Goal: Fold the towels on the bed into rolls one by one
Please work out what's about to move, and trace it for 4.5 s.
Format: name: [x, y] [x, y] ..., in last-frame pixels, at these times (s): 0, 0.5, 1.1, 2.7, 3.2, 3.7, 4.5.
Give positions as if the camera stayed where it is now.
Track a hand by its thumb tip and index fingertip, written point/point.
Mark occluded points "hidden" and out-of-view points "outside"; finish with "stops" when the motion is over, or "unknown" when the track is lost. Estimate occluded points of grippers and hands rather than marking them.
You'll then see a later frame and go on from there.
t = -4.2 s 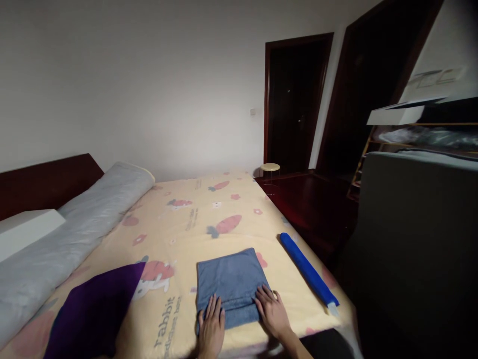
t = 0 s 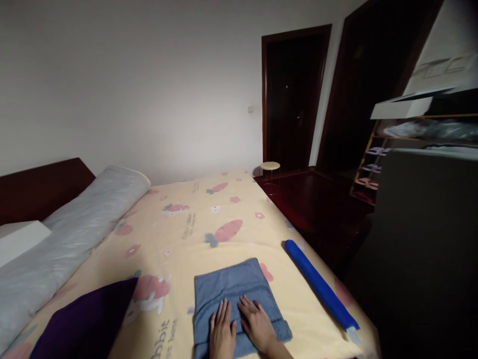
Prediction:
left hand: [230, 322]/[231, 302] [226, 318]/[230, 298] [214, 309]/[217, 291] unknown
right hand: [245, 322]/[236, 304] [244, 316]/[233, 295] [240, 309]/[232, 291] unknown

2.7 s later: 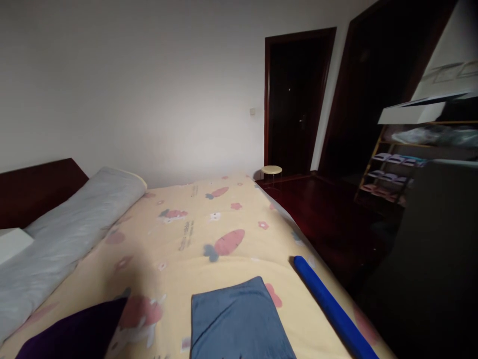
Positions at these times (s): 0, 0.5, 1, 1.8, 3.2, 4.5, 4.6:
gray-blue towel: hidden hidden [239, 342] [239, 345] outside [240, 356] [240, 355]

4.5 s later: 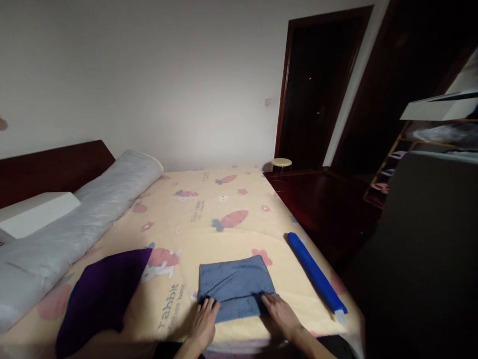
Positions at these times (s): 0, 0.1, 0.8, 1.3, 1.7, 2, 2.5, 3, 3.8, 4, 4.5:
gray-blue towel: [236, 290] [236, 290] [237, 300] [236, 297] [237, 295] [237, 294] [236, 295] [237, 305] [236, 306] [238, 306] [236, 299]
left hand: [206, 327]/[220, 307] [205, 325]/[220, 305] [205, 323]/[214, 312] [203, 312]/[209, 295] [220, 334]/[235, 306] [213, 326]/[221, 297] [207, 320]/[221, 301] [206, 326]/[213, 306] [205, 338]/[214, 298] [210, 338]/[219, 299] [207, 307]/[210, 292]
right hand: [272, 312]/[259, 299] [272, 310]/[259, 299] [274, 311]/[264, 306] [272, 301]/[264, 297] [268, 335]/[245, 305] [273, 316]/[256, 292] [273, 306]/[260, 292] [274, 314]/[263, 301] [271, 328]/[259, 295] [271, 325]/[259, 295] [275, 301]/[261, 283]

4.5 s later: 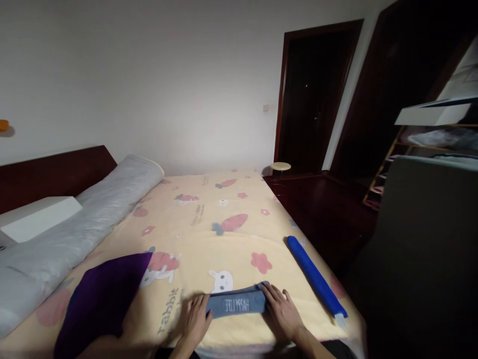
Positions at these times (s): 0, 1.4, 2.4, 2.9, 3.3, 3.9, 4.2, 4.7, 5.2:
gray-blue towel: [236, 303] [237, 296] [235, 294] [236, 277] [235, 280] [232, 279] [234, 281] [245, 304] [273, 313]
left hand: [207, 312]/[210, 296] [232, 311]/[231, 284] [203, 304]/[214, 289] [187, 285]/[200, 270] [185, 289]/[197, 271] [182, 291]/[193, 270] [188, 294]/[199, 275] unknown
right hand: [275, 305]/[261, 287] [241, 311]/[233, 284] [269, 288]/[259, 280] [280, 271]/[270, 262] [281, 274]/[273, 275] [282, 274]/[272, 275] [283, 280]/[274, 278] [280, 294]/[271, 280] [280, 282]/[278, 270]

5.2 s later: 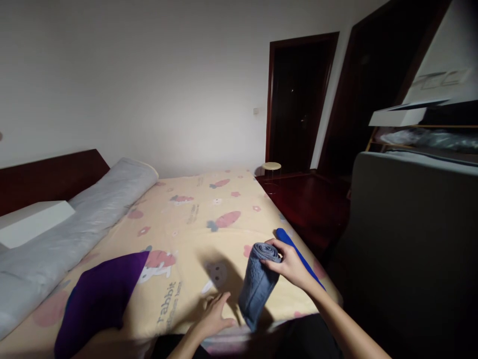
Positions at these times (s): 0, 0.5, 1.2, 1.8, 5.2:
gray-blue towel: [258, 285] [273, 271] [268, 276] [265, 268] [263, 284]
left hand: [233, 325]/[232, 295] [228, 315]/[230, 293] unknown
right hand: [263, 260]/[262, 251] [269, 250]/[268, 242] [255, 272]/[256, 240] [257, 257]/[262, 249] [253, 275]/[253, 260]

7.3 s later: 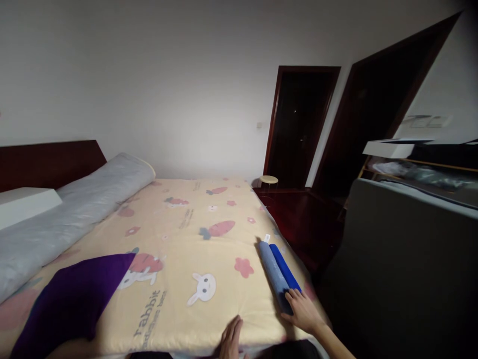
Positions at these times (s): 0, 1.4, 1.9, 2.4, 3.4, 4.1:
gray-blue towel: [277, 280] [269, 274] [276, 266] stops
purple towel: [75, 298] [77, 296] [89, 287] [138, 265] [226, 309] [247, 299]
left hand: outside/[244, 320] [101, 312]/[102, 311] [90, 298]/[93, 295] [164, 266]/[163, 262] [204, 290]/[203, 288] [158, 295]/[155, 292]
right hand: [286, 312]/[284, 298] [278, 288]/[279, 290] [259, 320]/[255, 320] [244, 322]/[236, 312] [244, 312]/[242, 314] [273, 279]/[270, 283]

